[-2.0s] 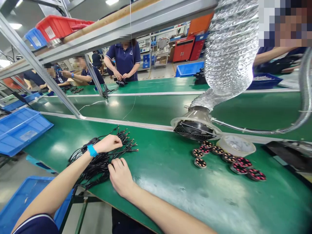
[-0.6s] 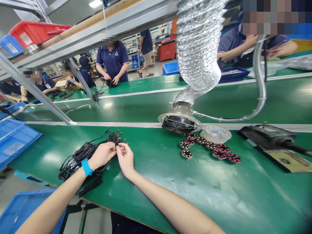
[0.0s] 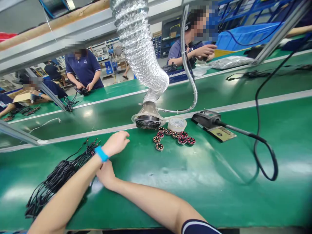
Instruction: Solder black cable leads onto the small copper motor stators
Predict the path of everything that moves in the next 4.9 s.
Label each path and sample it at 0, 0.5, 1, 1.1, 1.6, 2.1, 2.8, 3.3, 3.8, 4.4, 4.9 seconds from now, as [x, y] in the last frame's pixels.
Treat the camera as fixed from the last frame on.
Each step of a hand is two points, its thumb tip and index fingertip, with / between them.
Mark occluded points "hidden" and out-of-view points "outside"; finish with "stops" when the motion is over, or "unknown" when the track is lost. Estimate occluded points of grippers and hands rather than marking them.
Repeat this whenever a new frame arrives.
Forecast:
bundle of black cables: [62, 186] [63, 188] [53, 192] [52, 193] [52, 193] [51, 194] [53, 192] [63, 191] [65, 190] [67, 189] [68, 187]
left hand: [127, 140]/[127, 138] [133, 142]/[136, 141] [87, 147]/[87, 147] [89, 150]/[89, 149] [91, 150]/[90, 150] [91, 151]/[92, 150] [90, 158]/[92, 150] [66, 171]/[63, 163] [75, 160]/[77, 160] [87, 160]/[83, 161] [88, 152]/[84, 156]

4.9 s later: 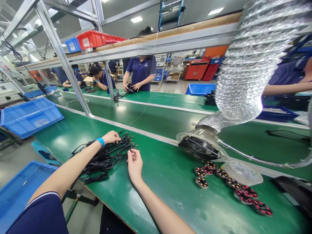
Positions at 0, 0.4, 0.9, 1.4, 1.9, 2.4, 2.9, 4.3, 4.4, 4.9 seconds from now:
left hand: [123, 140]/[118, 141] [123, 143]/[119, 141] [122, 140]/[121, 140] [122, 139]/[123, 137] [120, 145]/[123, 145] [124, 145]/[122, 145] [124, 144]/[123, 144] [123, 145]/[121, 143] [123, 144]/[121, 141] [124, 134]/[121, 134]

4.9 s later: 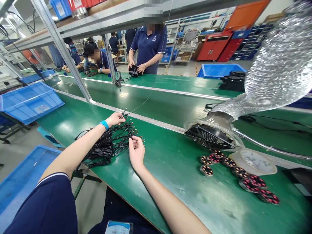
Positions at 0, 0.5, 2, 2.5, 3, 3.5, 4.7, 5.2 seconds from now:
bundle of black cables: [104, 142] [104, 142] [103, 142] [98, 142] [95, 136] [93, 131] [74, 122] [72, 124]
left hand: [126, 121]/[123, 121] [124, 125]/[120, 123] [114, 141]/[114, 133] [110, 157]/[108, 140] unknown

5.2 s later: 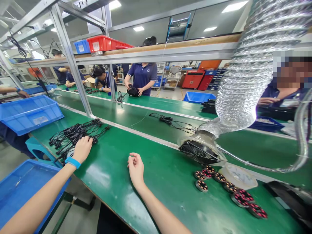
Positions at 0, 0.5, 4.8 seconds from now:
single coiled black cable: [94, 140] [95, 146] hidden
left hand: [91, 143]/[92, 142] [104, 133]/[99, 136] unknown
right hand: [130, 156]/[130, 156] [129, 156]/[129, 156] [256, 197]/[256, 187]

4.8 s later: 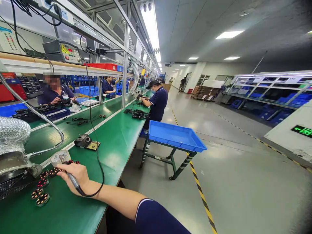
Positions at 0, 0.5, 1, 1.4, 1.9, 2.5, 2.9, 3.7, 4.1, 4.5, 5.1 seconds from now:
grey soldering iron: [73, 180] [75, 185] [57, 206] outside outside outside outside outside outside outside outside
small copper motor stator: [42, 200] [36, 207] outside outside outside outside outside outside outside outside outside
right hand: [56, 175]/[55, 168] [67, 176]/[60, 173] [48, 207]/[35, 207] outside outside outside outside outside outside outside outside

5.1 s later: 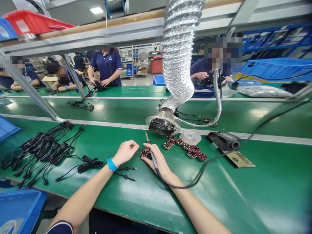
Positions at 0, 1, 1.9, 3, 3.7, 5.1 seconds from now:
grey soldering iron: [153, 155] [152, 156] [152, 154] [154, 154] [152, 155] [161, 156]
thin solder wire: hidden [106, 105] [126, 118] [127, 121] [130, 123] [120, 122]
left hand: [138, 146]/[137, 150] [104, 124]/[107, 124] [138, 151]/[134, 151] [141, 151]/[139, 154] [142, 158]/[140, 161] [138, 149]/[137, 152]
right hand: [143, 156]/[143, 145] [142, 157]/[143, 146] [141, 156]/[143, 143] [142, 152]/[146, 143] [144, 154]/[143, 144] [151, 150]/[146, 151]

